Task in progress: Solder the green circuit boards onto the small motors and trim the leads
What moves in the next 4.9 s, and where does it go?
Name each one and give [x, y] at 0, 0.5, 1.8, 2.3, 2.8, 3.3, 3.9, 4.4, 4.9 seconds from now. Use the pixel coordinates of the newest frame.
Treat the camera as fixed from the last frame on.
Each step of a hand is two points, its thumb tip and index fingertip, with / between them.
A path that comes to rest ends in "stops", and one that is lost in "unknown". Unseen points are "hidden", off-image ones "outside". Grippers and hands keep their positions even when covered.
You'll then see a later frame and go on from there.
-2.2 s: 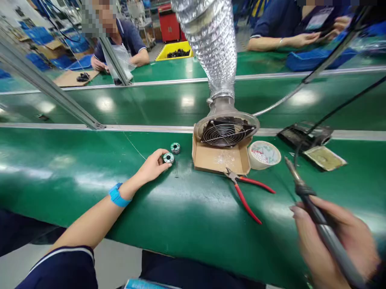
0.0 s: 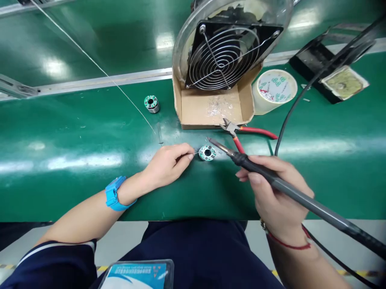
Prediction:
soldering iron: [280, 185] [278, 190] [295, 141] [277, 139] [266, 157] [268, 137] [294, 136] [300, 148] [259, 167]
red-handled cutting pliers: [239, 135] [239, 135] [239, 135] [245, 147] [233, 165] [238, 135] [260, 133] stops
thin solder wire: [148, 123] [150, 127] [156, 134] [152, 144] stops
small motor with green circuit board: [207, 153] [207, 153] [206, 153] [203, 156] [204, 160] [201, 155] [125, 60] [104, 52] [104, 52]
small motor with green circuit board: [151, 104] [151, 104] [151, 104] [151, 104] [151, 104] [151, 104] [151, 104] [158, 116] [214, 174]
left hand: [190, 155]/[192, 160] [190, 156]/[194, 163] [201, 161]/[208, 139] [206, 164]/[203, 149] [206, 166]/[203, 152] [206, 164]/[204, 138] [133, 67]/[119, 52] [167, 127]/[162, 112] [214, 187]/[222, 164]
right hand: [245, 173]/[249, 157] [249, 182]/[249, 170] [272, 140]/[283, 113] [250, 159]/[254, 139] [246, 167]/[246, 156] [233, 150]/[255, 126] [281, 133]/[286, 110] [268, 143]/[291, 121] [227, 166]/[229, 131]

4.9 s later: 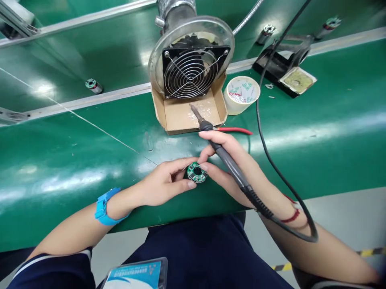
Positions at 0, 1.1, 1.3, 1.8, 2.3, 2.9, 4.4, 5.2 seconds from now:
soldering iron: [228, 161] [224, 159] [223, 159] [223, 165] [219, 163] [218, 165] [211, 159] [242, 175]
thin solder wire: [136, 150] [136, 150] [136, 150] [136, 150] [136, 150] [136, 150] [126, 135] [134, 132]
small motor with green circuit board: [195, 173] [194, 173] [194, 174] [193, 173] [192, 173] [192, 174] [188, 152] [188, 152]
left hand: [198, 185]/[205, 162] [192, 184]/[202, 167] [192, 186]/[203, 170] [191, 184]/[200, 168] [192, 185]/[199, 167] [190, 184]/[200, 165] [173, 152]/[172, 154] [177, 156]/[181, 156]
right hand: [205, 164]/[199, 134] [198, 163]/[194, 140] [198, 163]/[193, 138] [199, 162]/[196, 144] [198, 164]/[190, 144] [201, 167]/[191, 144] [198, 157]/[189, 136] [224, 169]/[222, 161]

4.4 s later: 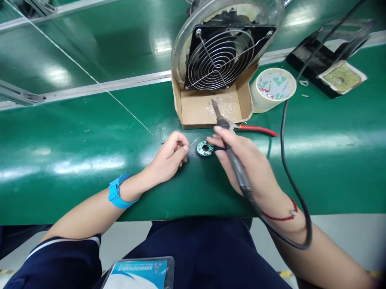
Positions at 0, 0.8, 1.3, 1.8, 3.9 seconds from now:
soldering iron: [233, 158] [271, 179] [267, 168] hidden [290, 137]
thin solder wire: [142, 124] [151, 124] [148, 129] stops
small motor with green circuit board: [205, 149] [205, 149] [204, 149] [204, 149] [100, 42]
small motor with green circuit board: hidden hidden hidden [156, 65] [148, 60]
left hand: [188, 147]/[187, 149] [191, 152]/[196, 152] [198, 153]/[208, 142] [201, 157]/[208, 135] [152, 58]/[136, 44]
right hand: [216, 155]/[209, 131] [247, 171]/[245, 162] [250, 162]/[247, 155] unknown

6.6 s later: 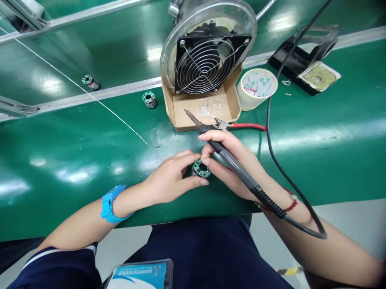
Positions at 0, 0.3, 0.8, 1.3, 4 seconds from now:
soldering iron: [229, 159] [213, 156] [264, 171] [255, 168] [277, 164]
thin solder wire: [139, 135] [139, 135] [149, 116] [147, 129] [149, 136]
small motor with green circuit board: [201, 169] [199, 154] [197, 153] [197, 153] [197, 158]
left hand: [209, 181]/[207, 166] [191, 163]/[194, 146] [180, 156]/[191, 146] [182, 155]/[192, 146] [189, 163]/[204, 143]
right hand: [205, 159]/[200, 139] [197, 160]/[195, 138] [242, 166]/[236, 152] [243, 164]/[235, 155] [255, 157]/[261, 133]

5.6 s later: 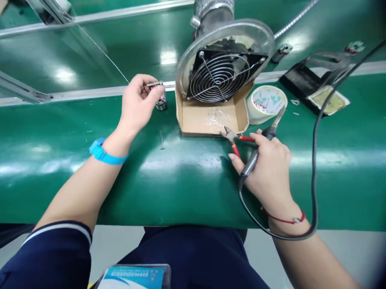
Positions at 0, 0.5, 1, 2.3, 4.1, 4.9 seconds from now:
soldering iron: [261, 146] hidden hidden [226, 168] hidden hidden
thin solder wire: [118, 69] [118, 69] [118, 69] [118, 69] [157, 134] [154, 138]
small motor with green circuit board: [154, 88] [135, 72] [118, 77] [118, 77] hidden hidden
small motor with green circuit board: [161, 104] [161, 104] [171, 134] [205, 166] [201, 162] [201, 161]
left hand: [164, 85]/[158, 86] [147, 78]/[139, 67] [177, 145]/[173, 129] [199, 174]/[204, 162] [189, 165]/[199, 156] [195, 169]/[204, 155]

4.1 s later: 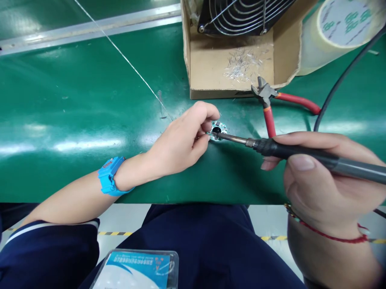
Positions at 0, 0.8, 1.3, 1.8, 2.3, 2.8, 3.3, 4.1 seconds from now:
soldering iron: hidden hidden [335, 108] [297, 144] [301, 143] [356, 83] [343, 113] [339, 114]
red-handled cutting pliers: [274, 101] [274, 101] [274, 101] [251, 153] [253, 142] [276, 103] [269, 105] [269, 105]
thin solder wire: [151, 90] [147, 98] stops
small motor with green circuit board: [217, 132] [215, 131] [218, 137] [214, 140] [212, 137] outside [148, 1] outside
left hand: [199, 137]/[215, 124] [205, 142]/[220, 122] [206, 146]/[229, 127] [217, 153]/[215, 134] [216, 149]/[213, 129] outside outside outside

